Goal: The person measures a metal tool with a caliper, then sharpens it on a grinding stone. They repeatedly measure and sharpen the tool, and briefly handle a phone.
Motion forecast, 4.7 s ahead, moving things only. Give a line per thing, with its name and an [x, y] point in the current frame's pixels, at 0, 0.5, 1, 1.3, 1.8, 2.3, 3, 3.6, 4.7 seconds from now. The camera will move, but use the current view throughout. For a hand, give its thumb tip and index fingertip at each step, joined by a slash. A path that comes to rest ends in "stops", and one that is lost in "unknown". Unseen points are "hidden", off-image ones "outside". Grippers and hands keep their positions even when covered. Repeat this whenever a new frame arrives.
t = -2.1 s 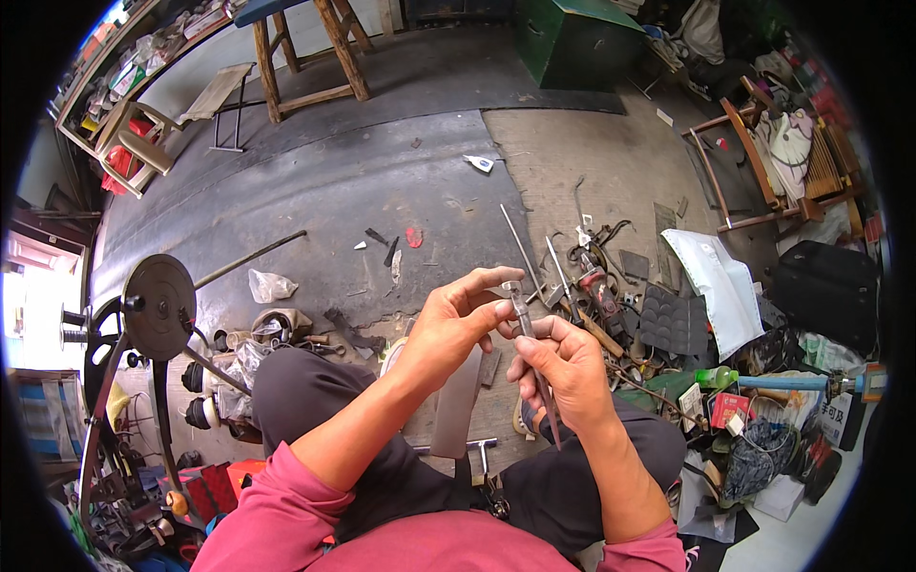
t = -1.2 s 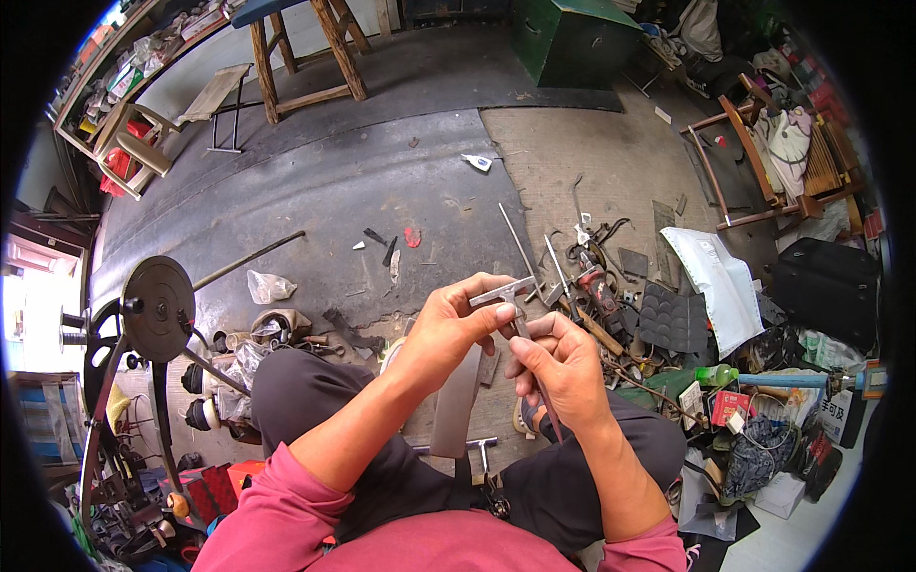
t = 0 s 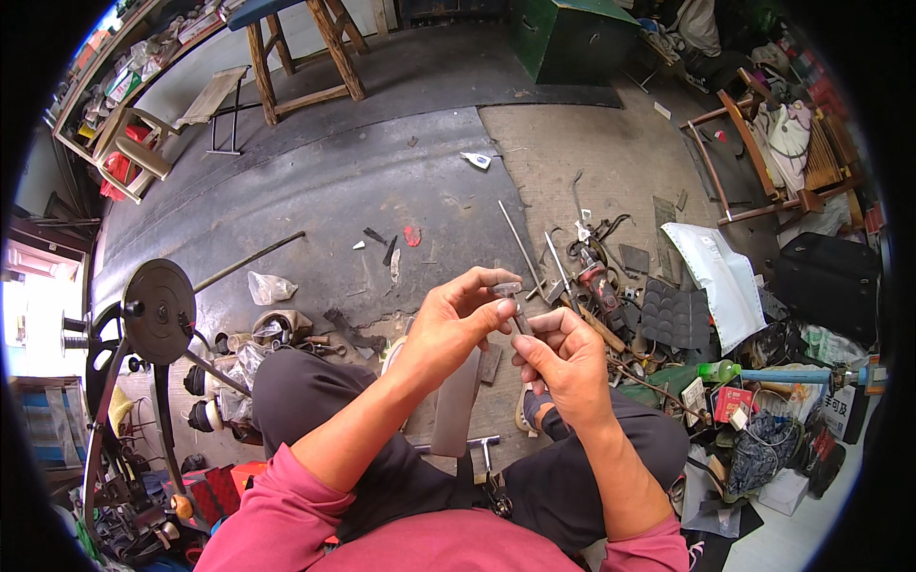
left hand: [513, 304]/[516, 282] [503, 290]/[515, 292] [500, 288]/[512, 302] [502, 293]/[517, 292] [506, 304]/[520, 280] [515, 308]/[527, 273] [513, 306]/[519, 269] [510, 304]/[522, 269] [503, 298]/[513, 294]
right hand: [518, 338]/[525, 330] [526, 334]/[525, 333] [535, 328]/[522, 330] [531, 332]/[523, 329] [520, 338]/[528, 330] [510, 347]/[528, 332] [503, 353]/[527, 335] [506, 351]/[526, 332] [509, 348]/[527, 335]

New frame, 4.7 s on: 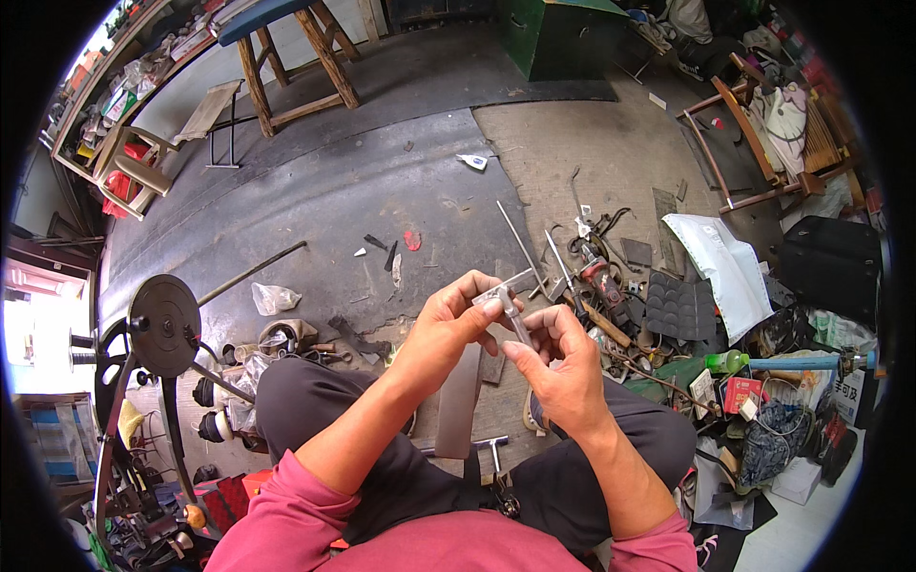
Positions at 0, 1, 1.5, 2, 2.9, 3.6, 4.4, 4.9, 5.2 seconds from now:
T-shaped metal tool: [525, 339] [539, 347] [541, 351] [551, 357] [552, 356] [551, 351] [550, 357] stops
left hand: [498, 299]/[509, 294] [498, 300]/[496, 287] [496, 296]/[494, 277] [500, 304]/[501, 284] [507, 311]/[508, 299] [505, 311]/[508, 285] [502, 308]/[509, 286] [509, 315]/[520, 284] [510, 312]/[511, 293]
right hand: [508, 349]/[525, 335] [534, 326]/[517, 329] [540, 322]/[513, 326] [548, 324]/[509, 326] [549, 331]/[504, 334] [551, 328]/[506, 342] [542, 326]/[504, 347] [553, 327]/[510, 363] [550, 325]/[507, 367]

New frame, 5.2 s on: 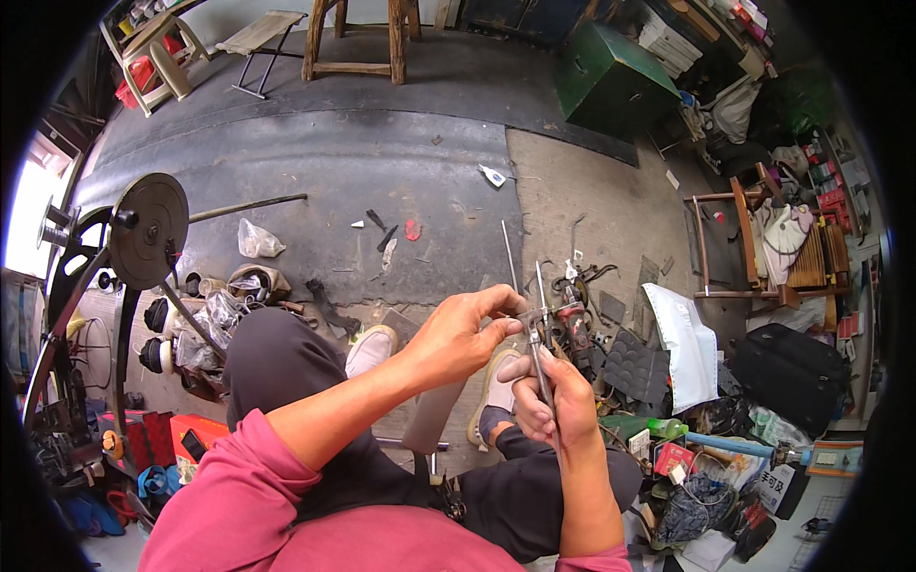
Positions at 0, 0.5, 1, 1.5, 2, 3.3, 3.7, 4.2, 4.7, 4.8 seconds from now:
T-shaped metal tool: [544, 383] [542, 382] [541, 376] [543, 377] [540, 375] [534, 346] [531, 348] [538, 342] [522, 342] [522, 342]
left hand: [516, 327]/[519, 309] [514, 328]/[516, 313] [510, 324]/[521, 304] [512, 321]/[526, 302] [512, 320]/[525, 302] [497, 278]/[507, 271] [502, 279]/[513, 273] [496, 274]/[504, 274] [504, 291]/[515, 274] [509, 295]/[516, 273]
right hand: [549, 349]/[501, 376] [548, 347]/[500, 371] [546, 347]/[501, 360] [549, 346]/[504, 353] [543, 346]/[505, 358] [539, 343]/[503, 360] [543, 343]/[501, 363] [542, 338]/[502, 357] [522, 346]/[501, 361] [522, 346]/[501, 361]

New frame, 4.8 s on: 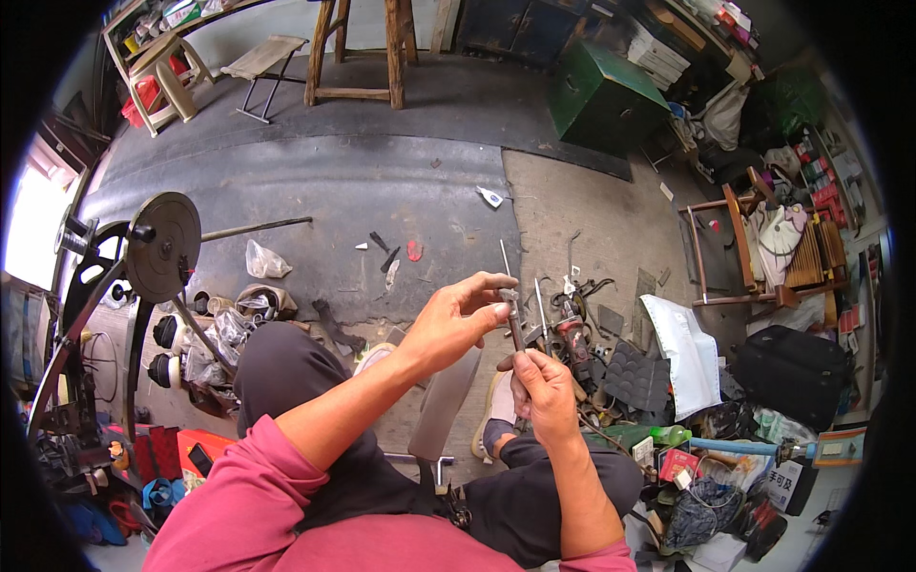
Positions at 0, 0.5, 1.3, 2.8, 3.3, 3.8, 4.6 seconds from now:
T-shaped metal tool: [520, 350] [510, 345] [525, 323] [591, 330] [519, 375] [570, 386] [547, 369]
gray rectangular sharpening stone: [444, 400] [444, 400] [444, 400] [440, 393] [323, 263] [308, 273] [310, 280]
left hand: [506, 307]/[512, 286] [494, 289]/[504, 280] [478, 296]/[478, 272] [451, 399]/[423, 327] [385, 238]/[354, 186] [377, 235]/[356, 191] [386, 238]/[373, 200]
right hand: [520, 354]/[501, 370] [512, 354]/[493, 368] [524, 346]/[511, 357] [576, 337]/[555, 340] [513, 395]/[514, 396] [531, 392]/[534, 397] [530, 385]/[529, 395]

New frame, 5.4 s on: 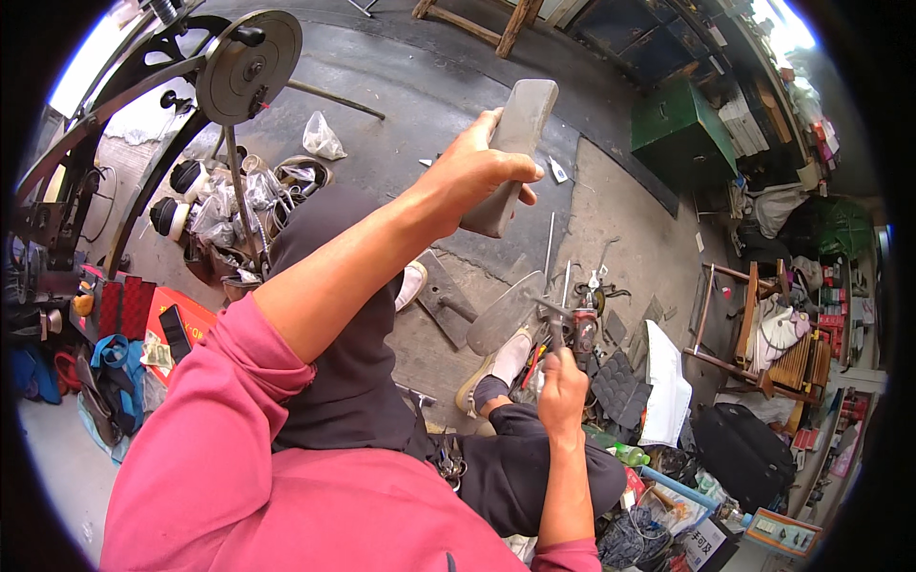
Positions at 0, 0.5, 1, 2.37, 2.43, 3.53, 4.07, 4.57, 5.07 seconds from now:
T-shaped metal tool: [557, 340] [585, 328] [586, 321] [628, 309] [628, 309] [637, 310] [660, 326] stops
gray rectangular sharpening stone: [510, 156] [517, 173] [539, 197] [419, 194] [419, 189] [408, 193] stops
iron cobbler's last stand: [502, 315] [502, 315] [502, 315] [502, 315] [502, 315] [502, 315] [503, 295] [485, 237] [484, 245]
left hand: [544, 170]/[517, 124] [542, 192]/[525, 136] [536, 228]/[537, 148] [413, 208]/[398, 191] [413, 195]/[395, 178] [395, 228]/[400, 198] [461, 311]/[456, 308] [471, 245]/[460, 241] [478, 256]/[465, 256]
right hand: [550, 353]/[547, 365] [592, 334]/[567, 358] [596, 327]/[567, 356] [619, 321]/[599, 354] [618, 320]/[598, 352] [632, 317]/[609, 342] [653, 334]/[629, 357] [651, 341]/[625, 364] [648, 337]/[622, 360]

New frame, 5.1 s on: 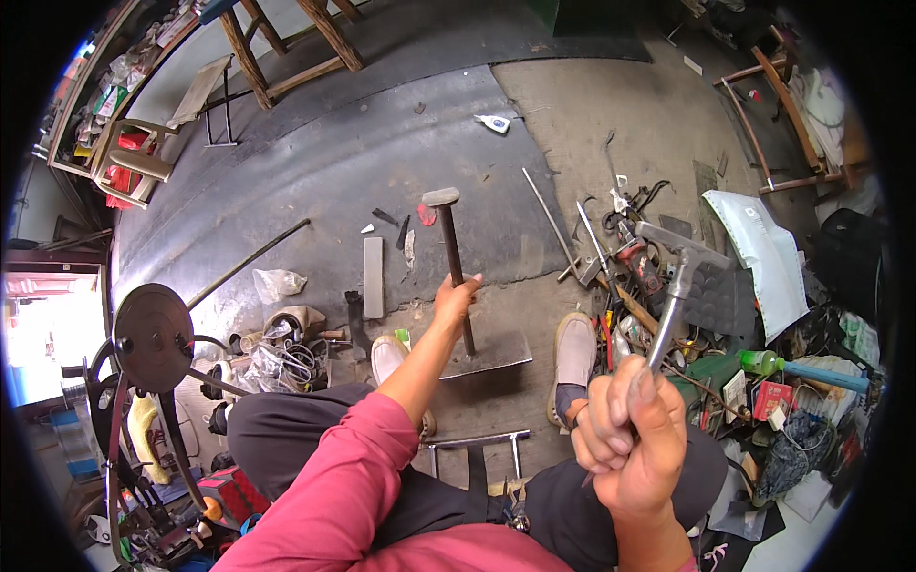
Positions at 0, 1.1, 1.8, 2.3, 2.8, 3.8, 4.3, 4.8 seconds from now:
T-shaped metal tool: [667, 326] [672, 347] [606, 340] [539, 253] [527, 290] [529, 300] [522, 361] [516, 353]
iron cobbler's last stand: [458, 282] [483, 306] [481, 375] stops
left hand: [479, 275]/[470, 282] [508, 324]/[499, 311] [456, 202]/[500, 214] [502, 248]/[520, 215] [499, 251]/[505, 217] [486, 245]/[515, 245] [523, 290]/[535, 245] [491, 270]/[538, 261]
right hand: [651, 369]/[622, 418] [653, 376]/[620, 419] [616, 360]/[549, 375] [538, 246]/[519, 260] [526, 276]/[506, 300] [534, 292]/[498, 319] [515, 297]/[496, 321] [515, 293]/[490, 317]

